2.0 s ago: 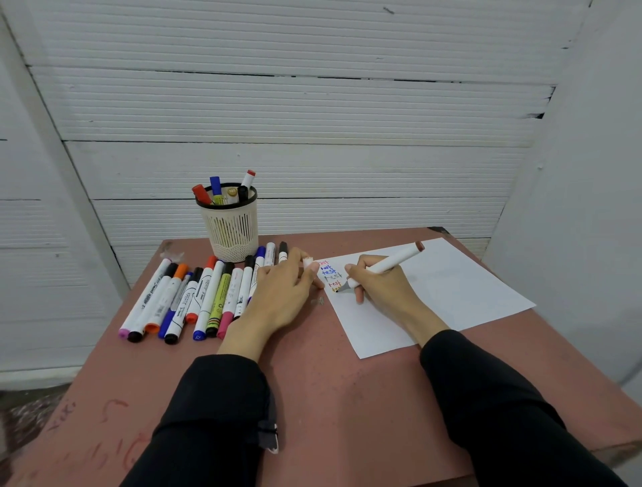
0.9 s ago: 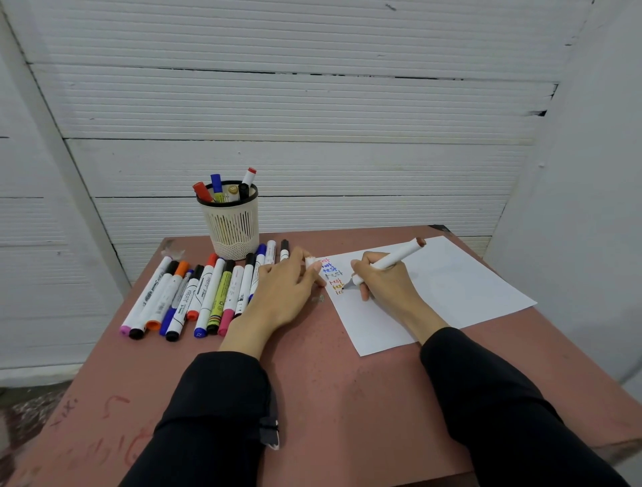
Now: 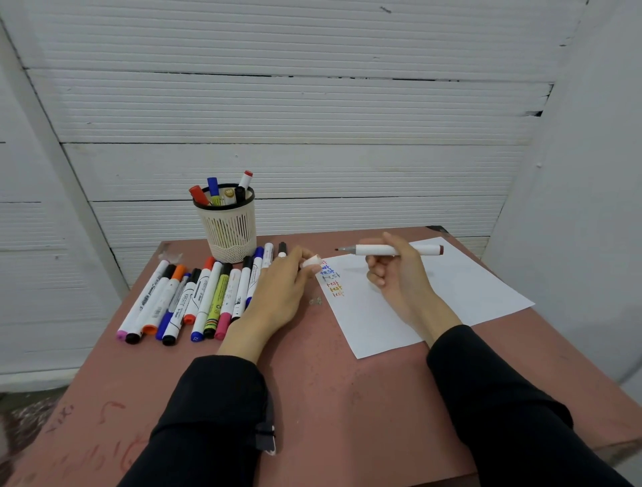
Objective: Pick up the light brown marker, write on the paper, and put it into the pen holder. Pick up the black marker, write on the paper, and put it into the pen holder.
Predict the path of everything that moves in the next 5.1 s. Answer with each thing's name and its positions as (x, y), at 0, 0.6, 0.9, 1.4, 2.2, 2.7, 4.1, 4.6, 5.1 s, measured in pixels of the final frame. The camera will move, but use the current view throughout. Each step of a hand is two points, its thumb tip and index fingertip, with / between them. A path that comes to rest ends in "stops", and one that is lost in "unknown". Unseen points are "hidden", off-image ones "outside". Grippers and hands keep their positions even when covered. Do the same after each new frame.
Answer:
light brown marker with white barrel: (391, 250) (380, 254) (383, 252) (379, 240) (337, 253) (219, 200) (216, 191) stops
white cap of light brown marker: (311, 261) (334, 266) (340, 262) (345, 258) hidden hidden hidden hidden hidden
black marker with white barrel: (282, 252) (282, 252) (282, 252) (282, 252) (282, 252) (282, 252) (277, 261) (293, 240) (345, 258)
black marker cap: (282, 246) (282, 246) (282, 246) (282, 246) (282, 246) (282, 246) (277, 246) (316, 269) (319, 259)
left hand: (315, 262)/(316, 261) (341, 268)/(343, 264) (342, 260)/(344, 268) (348, 260)/(348, 258) (329, 252)/(323, 241) (216, 193)/(215, 186) (279, 270)/(262, 268) (275, 210)/(282, 217) (335, 260)/(340, 248)
right hand: (379, 233)/(362, 243) (368, 240)/(379, 254) (371, 243)/(381, 251) (379, 227)/(376, 243) (360, 251)/(347, 245) (315, 270)/(302, 267) (350, 276)/(340, 261) (374, 254)/(369, 241) (372, 233)/(360, 252)

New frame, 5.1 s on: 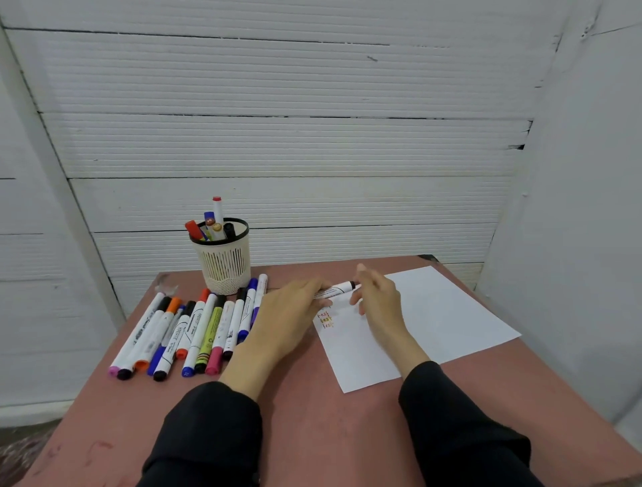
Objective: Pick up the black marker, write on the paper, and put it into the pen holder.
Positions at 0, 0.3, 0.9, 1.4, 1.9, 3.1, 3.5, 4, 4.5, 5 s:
black marker with white barrel: (334, 291) (343, 284) (314, 302) (355, 302) (384, 284) (364, 295) (365, 294) (370, 292) (378, 286) (368, 280)
black marker cap: (309, 291) (311, 285) (297, 294) (286, 269) (298, 288) (300, 292) (300, 292) (301, 292) (311, 294) (307, 290)
white sheet of paper: (408, 322) (408, 322) (408, 322) (408, 322) (408, 322) (408, 322) (408, 322) (408, 322) (401, 320) (394, 325)
left hand: (325, 293)/(330, 280) (313, 280)/(318, 280) (286, 292)/(282, 283) (290, 266)/(286, 283) (303, 286)/(305, 299) (309, 290)/(309, 305) (309, 289)/(310, 305) (310, 289)/(310, 305) (319, 294)/(309, 303) (305, 293)/(310, 288)
right hand: (360, 266)/(350, 285) (386, 270)/(375, 287) (299, 300)/(305, 304) (349, 284)/(346, 278) (368, 265)/(363, 275) (344, 297)/(356, 307) (349, 296)/(361, 304) (353, 294)/(365, 302) (351, 272)/(359, 287) (366, 271)/(366, 280)

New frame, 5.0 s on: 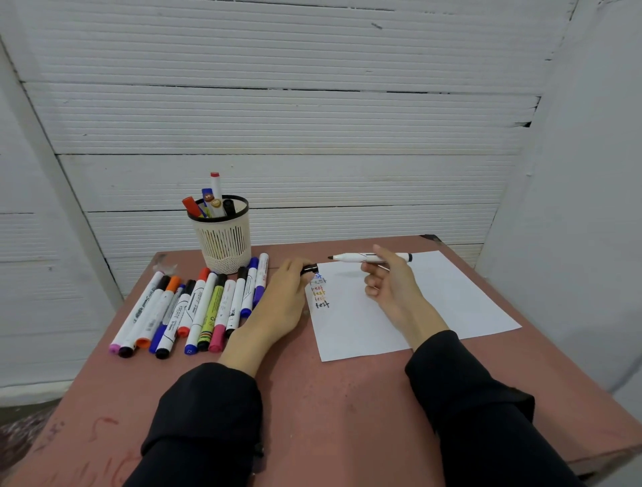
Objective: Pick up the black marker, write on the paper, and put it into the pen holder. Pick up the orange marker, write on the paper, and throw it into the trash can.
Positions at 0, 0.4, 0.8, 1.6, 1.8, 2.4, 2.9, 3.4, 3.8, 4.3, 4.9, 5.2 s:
black marker with white barrel: (371, 258) (352, 264) (354, 259) (300, 245) (267, 224) (189, 194) (195, 209) stops
orange marker with white barrel: (157, 311) (157, 311) (157, 311) (157, 311) (157, 311) (157, 311) (157, 311) (157, 311) (156, 301) (160, 300) (166, 277) (264, 262)
orange marker cap: (174, 284) (174, 284) (174, 284) (174, 284) (174, 284) (174, 284) (174, 284) (174, 284) (170, 285) (175, 280) (180, 247) (270, 236)
black marker with white barrel: (176, 319) (176, 319) (176, 319) (176, 319) (176, 319) (176, 319) (176, 319) (176, 319) (166, 333) (142, 344) (163, 335) (260, 308)
bunch of assorted markers: (149, 313) (149, 313) (149, 313) (149, 313) (149, 313) (149, 313) (149, 313) (149, 313) (124, 340) (129, 329) (145, 302) (257, 285)
left hand: (307, 271)/(313, 267) (321, 275)/(327, 270) (322, 266)/(317, 278) (297, 228)/(303, 221) (264, 210)/(268, 197) (181, 176)/(182, 167) (176, 223)/(171, 211) (188, 298)/(149, 282) (187, 296)/(152, 294) (176, 307)/(154, 297) (183, 286)/(156, 273) (270, 268)/(254, 260)
right hand: (370, 249)/(370, 258) (356, 250)/(357, 261) (352, 245)/(354, 257) (342, 279)/(337, 277) (330, 286)/(325, 280) (305, 278)/(302, 271) (308, 279)/(303, 271) (310, 283)/(305, 274) (310, 283)/(305, 274) (311, 283)/(305, 274) (320, 287)/(314, 278) (342, 288)/(334, 280)

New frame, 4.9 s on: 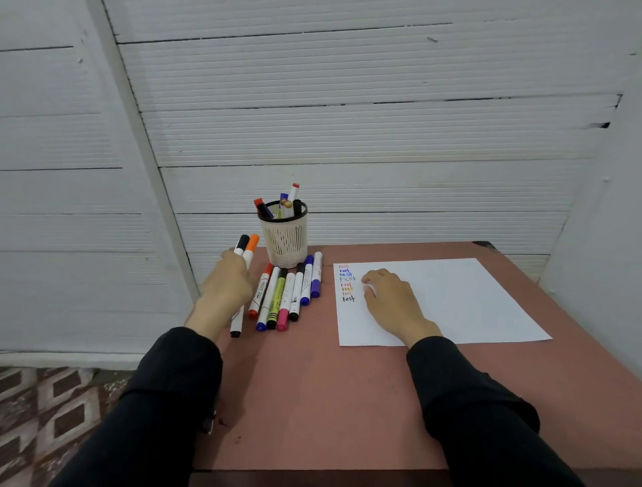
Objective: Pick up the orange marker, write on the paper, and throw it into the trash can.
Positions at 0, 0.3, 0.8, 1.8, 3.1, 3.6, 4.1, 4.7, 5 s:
orange marker with white barrel: (244, 264) (322, 257) (358, 257) (370, 269) (358, 279) (397, 266) (411, 272) (389, 271) (384, 281)
orange marker cap: (252, 242) (327, 235) (356, 249) (376, 261) (355, 258) (391, 245) (391, 262) (371, 270) (367, 273)
black marker with white barrel: (239, 311) (321, 296) (363, 299) (364, 279) (353, 281) stops
bunch of assorted markers: (235, 278) (319, 272) (360, 268) (351, 274) (337, 278) (331, 273) (332, 257) stops
white sheet of paper: (430, 302) (430, 302) (430, 302) (430, 302) (449, 296) (450, 298) (435, 285) stops
left hand: (253, 275)/(233, 263) (325, 264)/(311, 256) (350, 266)/(332, 253) (372, 261)/(349, 251) (334, 266)/(338, 257) (339, 269)/(343, 264) (366, 280)/(371, 278) (363, 262)/(359, 273) (334, 283)/(348, 256)
right hand: (369, 283)/(363, 276) (389, 286)/(382, 279) (414, 280)/(417, 266) (416, 283)/(411, 272) (377, 272)/(376, 274) (391, 268)/(397, 269) (419, 273)/(421, 268) (383, 274)/(384, 270) (367, 274)/(393, 288)

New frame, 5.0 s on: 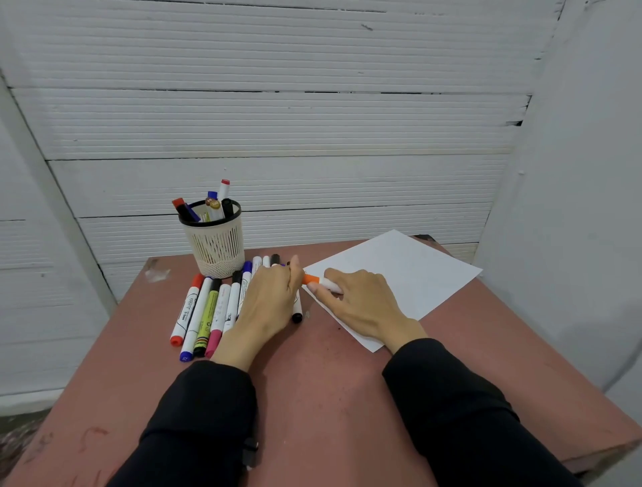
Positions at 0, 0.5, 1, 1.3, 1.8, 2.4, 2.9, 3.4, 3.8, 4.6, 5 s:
orange marker with white barrel: (330, 286) (375, 269) (380, 263) (376, 264) (370, 275) (369, 277) (370, 275) (383, 266) (377, 260) (350, 260) (348, 258)
orange marker cap: (311, 279) (293, 257) (287, 256) (301, 266) (302, 269) (304, 270) (304, 270) (303, 270) (306, 271) (317, 267) (316, 263)
left hand: (275, 293)/(289, 262) (301, 263)/(287, 259) (298, 256)/(296, 267) (306, 267)/(301, 277) (308, 270)/(301, 283) (309, 271)/(304, 284) (308, 270)/(303, 284) (307, 269)/(299, 282) (308, 270)/(303, 271) (317, 266)/(317, 265) (316, 259)/(318, 267)
right hand: (311, 281)/(340, 294) (374, 250)/(364, 248) (360, 260)/(362, 262) (355, 259)/(357, 262) (349, 276)/(364, 289) (353, 278)/(366, 287) (352, 276)/(367, 285) (361, 247)/(366, 270) (371, 252)/(367, 259) (348, 249)/(347, 259) (357, 240)/(353, 252)

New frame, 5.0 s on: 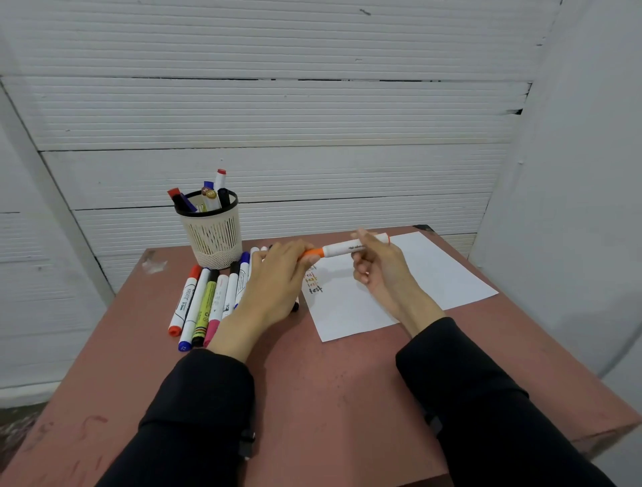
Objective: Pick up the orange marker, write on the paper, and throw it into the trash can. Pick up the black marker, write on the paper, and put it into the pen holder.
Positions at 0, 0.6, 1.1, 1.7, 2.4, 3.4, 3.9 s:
orange marker with white barrel: (346, 247) (520, 249) (636, 387) hidden hidden hidden hidden
orange marker cap: (314, 253) (486, 268) (621, 408) hidden hidden hidden hidden
black marker with white barrel: (295, 302) (295, 302) (295, 302) (295, 302) (295, 302) (303, 271) (310, 247)
left hand: (314, 248)/(316, 256) (455, 269)/(457, 254) (577, 327)/(558, 336) (561, 330)/(550, 349) (435, 260)/(443, 257) (304, 279)/(282, 266) (299, 250)/(299, 247)
right hand: (355, 229)/(351, 242) (528, 221)/(543, 243) (631, 365)/(640, 382) (578, 441)/(570, 437) (510, 249)/(494, 247) (344, 266)/(340, 258) (359, 236)/(348, 240)

